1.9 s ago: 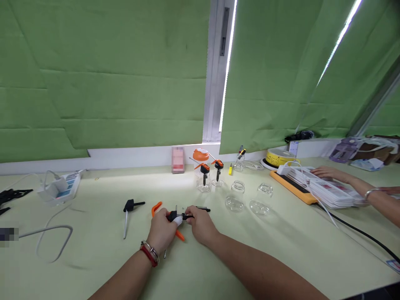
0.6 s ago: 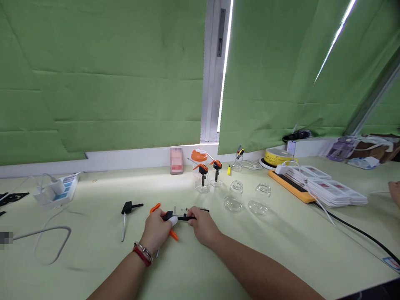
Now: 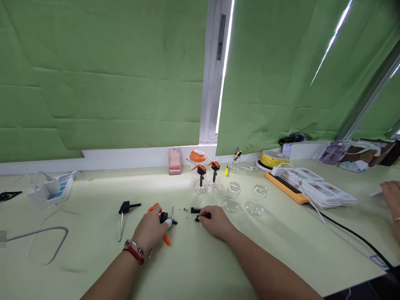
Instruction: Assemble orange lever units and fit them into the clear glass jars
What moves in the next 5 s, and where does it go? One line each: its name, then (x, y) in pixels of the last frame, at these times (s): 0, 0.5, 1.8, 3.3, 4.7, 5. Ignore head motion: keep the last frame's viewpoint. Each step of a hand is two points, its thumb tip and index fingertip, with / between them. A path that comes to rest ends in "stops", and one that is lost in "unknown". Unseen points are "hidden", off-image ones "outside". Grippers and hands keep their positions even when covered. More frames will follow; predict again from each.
black pump head with metal spout: (164, 217) (172, 215) hidden (160, 219) (178, 231) (178, 234)
orange lever: (166, 239) hidden hidden (164, 237) (171, 229) (184, 236)
left hand: (169, 220)/(164, 217) (174, 220)/(173, 216) (172, 220)/(184, 209) (163, 226)/(157, 222) (178, 242)/(183, 216) (180, 244)/(181, 225)
right hand: (201, 217)/(199, 219) (202, 215)/(201, 218) (197, 224)/(196, 218) (178, 228)/(172, 211) unknown

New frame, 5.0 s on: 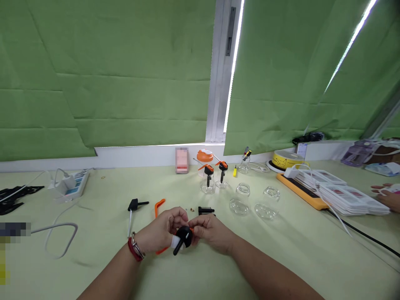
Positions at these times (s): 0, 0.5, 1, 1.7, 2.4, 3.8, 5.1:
black pump head with metal spout: (184, 234) (165, 235) (143, 199) (165, 207) (189, 190) (193, 189) (193, 189)
orange lever: (191, 237) (140, 247) (132, 221) (160, 231) (157, 214) hidden hidden
thin metal pin: hidden (178, 228) (176, 208) (176, 210) stops
left hand: (187, 246)/(187, 225) (163, 248)/(171, 225) (142, 203)/(149, 194) (170, 214)/(170, 207) (152, 201)/(152, 199) (178, 219)/(180, 206) (181, 218)/(179, 202)
right hand: (193, 233)/(186, 233) (186, 224)/(180, 230) (185, 212)/(182, 217) (173, 206)/(171, 200) (194, 193)/(192, 188) (199, 190)/(197, 190) (200, 189)/(197, 189)

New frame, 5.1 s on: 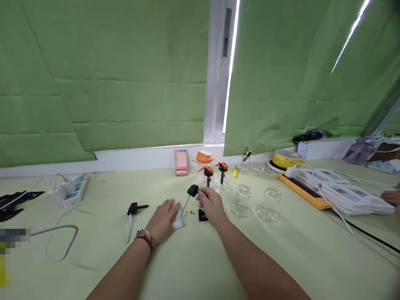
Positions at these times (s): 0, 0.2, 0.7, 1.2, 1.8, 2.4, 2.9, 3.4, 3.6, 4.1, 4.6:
black pump head with metal spout: (193, 191) (193, 191) (183, 195) (113, 204) (130, 206) (133, 204) hidden hidden hidden (129, 207) (129, 207)
black pump unit with orange lever and metal spout: (208, 172) (208, 172) (208, 172) (208, 172) (208, 172) (208, 172) (208, 172) (208, 171) (205, 168) (177, 221) (168, 226)
clear glass jar: (208, 182) (208, 182) (208, 182) (208, 182) (208, 182) (208, 182) (208, 182) (205, 186) (205, 183) (195, 260) (159, 267)
small brass nozzle tip: hidden hidden hidden hidden hidden hidden hidden hidden hidden (194, 193) (194, 212)
left hand: (181, 221)/(180, 204) (179, 224)/(178, 206) (180, 211)/(181, 196) (117, 208)/(110, 198) (131, 214)/(128, 211) (134, 205)/(130, 196) (139, 197)/(135, 190) (144, 197)/(142, 188) (149, 196)/(145, 187) (184, 215)/(184, 205) (175, 223)/(179, 220)
right hand: (199, 191)/(196, 191) (200, 191)/(197, 192) (191, 195)/(187, 196) (211, 184)/(211, 176) (239, 196)/(237, 184) (257, 190)/(281, 179) (233, 193)/(248, 175) (203, 180)/(209, 172) (203, 180)/(209, 171) (190, 222)/(192, 224) (200, 207)/(201, 218)

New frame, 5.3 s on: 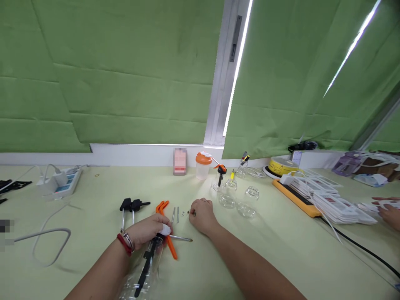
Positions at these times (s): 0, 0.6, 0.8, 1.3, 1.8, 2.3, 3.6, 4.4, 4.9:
black pump unit with orange lever and metal spout: (161, 233) (160, 234) (160, 234) (160, 234) (160, 231) (162, 226) (162, 226) (161, 224) (159, 221)
clear glass jar: (143, 275) (142, 276) (142, 275) (143, 273) (143, 272) (151, 270) (151, 267) (151, 265) (149, 262)
small brass nozzle tip: (191, 240) (191, 240) (191, 240) (191, 240) (191, 235) (192, 222) (192, 223) (190, 219) (193, 216)
left hand: (171, 233)/(172, 235) (171, 233)/(173, 234) (171, 233)/(173, 236) (171, 232)/(172, 234) (171, 229)/(172, 230) (172, 224)/(173, 224) (171, 224)/(172, 223) (171, 222)/(172, 221) (168, 219)/(170, 220)
right hand: (193, 214)/(191, 216) (194, 212)/(191, 213) (195, 212)/(191, 215) (196, 213)/(194, 205) (200, 211)/(197, 199) (191, 217)/(194, 230) (190, 222)/(192, 221) (189, 219)/(189, 219) (192, 215)/(192, 217)

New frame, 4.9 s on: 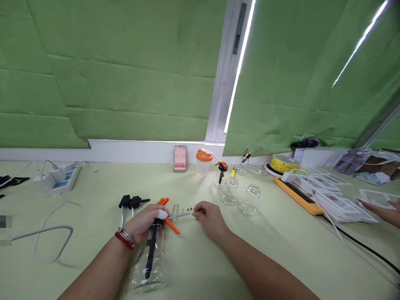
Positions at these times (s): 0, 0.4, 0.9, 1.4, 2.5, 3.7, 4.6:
black pump unit with orange lever and metal spout: (159, 219) (156, 215) (155, 206) (165, 216) (166, 215) (161, 211) (181, 201)
clear glass jar: (149, 259) (151, 254) (175, 225) (189, 221) (190, 220) (240, 210) (242, 208)
left hand: (168, 217)/(169, 217) (164, 211)/(165, 211) (161, 197)/(162, 198) (171, 199)/(171, 211) (171, 200)/(170, 214) (165, 197)/(165, 208) (179, 210)/(178, 196)
right hand: (192, 213)/(192, 214) (192, 215)/(190, 220) (194, 209)/(187, 218) (193, 241)/(194, 207) (201, 234)/(195, 210) (234, 220)/(244, 205) (195, 211)/(192, 219)

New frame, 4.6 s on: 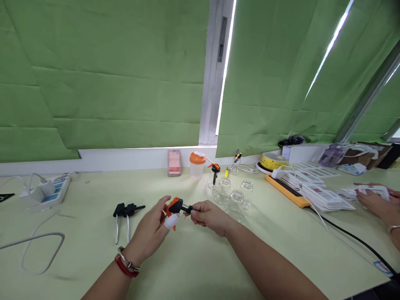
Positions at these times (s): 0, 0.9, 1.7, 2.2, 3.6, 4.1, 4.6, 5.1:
black pump unit with orange lever and metal spout: (176, 205) (169, 220) (171, 230) (171, 233) (171, 223) stops
left hand: (174, 213)/(172, 200) (177, 224)/(169, 229) (165, 234)/(162, 235) (158, 229)/(161, 233) (180, 225)/(174, 231) (177, 226)/(168, 238) (177, 225)/(167, 238) (178, 222)/(167, 237)
right hand: (190, 214)/(187, 221) (184, 222)/(182, 215) (187, 230)/(183, 223) (189, 230)/(185, 226) (185, 225)/(182, 216) (184, 227)/(183, 219) stops

